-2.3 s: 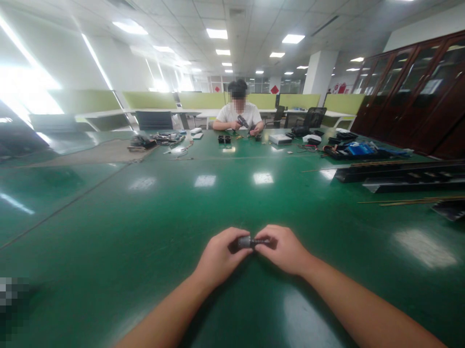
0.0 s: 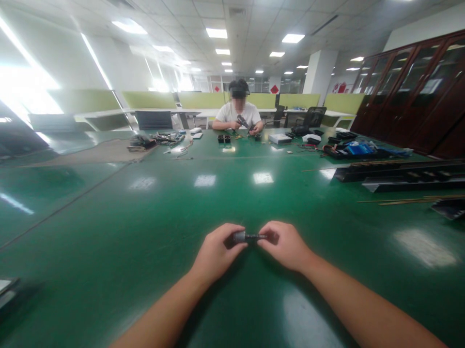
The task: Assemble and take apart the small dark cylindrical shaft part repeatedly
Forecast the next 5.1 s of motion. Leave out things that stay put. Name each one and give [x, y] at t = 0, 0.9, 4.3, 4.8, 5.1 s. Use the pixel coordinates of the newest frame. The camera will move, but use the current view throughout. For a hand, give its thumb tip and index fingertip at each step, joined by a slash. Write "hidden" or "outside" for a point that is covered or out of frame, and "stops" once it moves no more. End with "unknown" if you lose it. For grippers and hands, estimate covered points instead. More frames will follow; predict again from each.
right hand: [262, 241]/[261, 240] [263, 240]/[262, 239] [251, 261]/[253, 261] stops

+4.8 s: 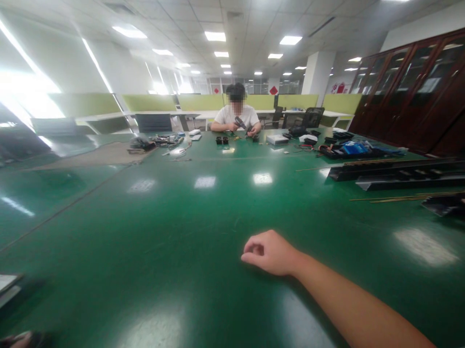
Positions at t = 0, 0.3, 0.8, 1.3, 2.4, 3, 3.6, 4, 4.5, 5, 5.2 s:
small dark cylindrical shaft with metal collar: hidden hidden [221, 225] [230, 235] [230, 241] [234, 237] [237, 241] stops
right hand: [243, 259]/[246, 258] [242, 260]/[244, 257] [245, 251]/[248, 258] [254, 236]/[248, 231] [251, 248]/[244, 236] [251, 248]/[245, 230] [247, 249]/[241, 239] [245, 250]/[242, 244] [247, 249]/[243, 244] stops

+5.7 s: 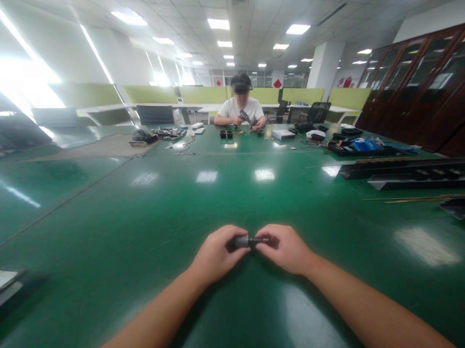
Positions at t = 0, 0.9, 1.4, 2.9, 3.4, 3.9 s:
small dark cylindrical shaft with metal collar: [246, 242] [244, 239] [242, 237] [169, 220] hidden hidden
left hand: [246, 248]/[247, 237] [243, 245]/[244, 234] [240, 244]/[241, 231] [188, 222]/[178, 219] unknown

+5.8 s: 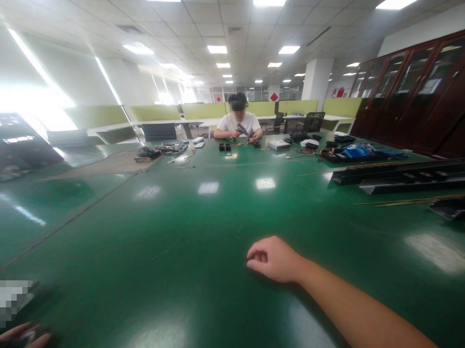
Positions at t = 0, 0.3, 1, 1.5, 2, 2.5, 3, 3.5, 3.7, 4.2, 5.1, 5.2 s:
small dark cylindrical shaft with metal collar: hidden [159, 241] [237, 249] [240, 253] [240, 251] [241, 247] [238, 244] [241, 248] stops
right hand: [249, 265]/[247, 262] [249, 263]/[247, 261] [258, 252]/[252, 248] [259, 253]/[253, 249] [259, 253]/[254, 250] [259, 253]/[253, 250] [258, 252]/[251, 243] [255, 255]/[249, 240] [253, 256]/[247, 246] [252, 256]/[246, 249] stops

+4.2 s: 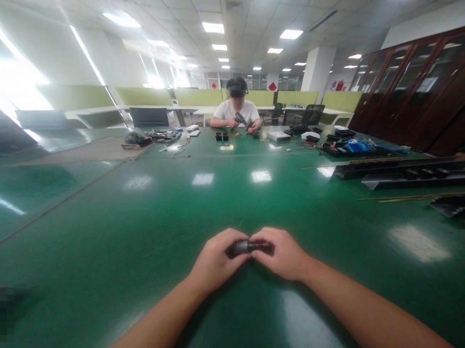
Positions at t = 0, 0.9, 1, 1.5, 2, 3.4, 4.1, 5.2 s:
small dark cylindrical shaft with metal collar: [246, 247] [245, 247] [245, 247] [244, 246] [243, 245] [240, 242] [238, 240] [215, 228]
left hand: [248, 252]/[249, 243] [247, 252]/[248, 244] [247, 252]/[248, 244] [246, 252]/[248, 243] [244, 251]/[247, 242] [241, 248]/[242, 238] [239, 247]/[240, 237] [227, 230]/[221, 226]
right hand: [255, 254]/[249, 247] [257, 253]/[250, 248] [257, 253]/[250, 248] [257, 252]/[251, 248] [256, 253]/[252, 248] [259, 246]/[257, 245] [261, 245]/[260, 243] [271, 222]/[272, 242]

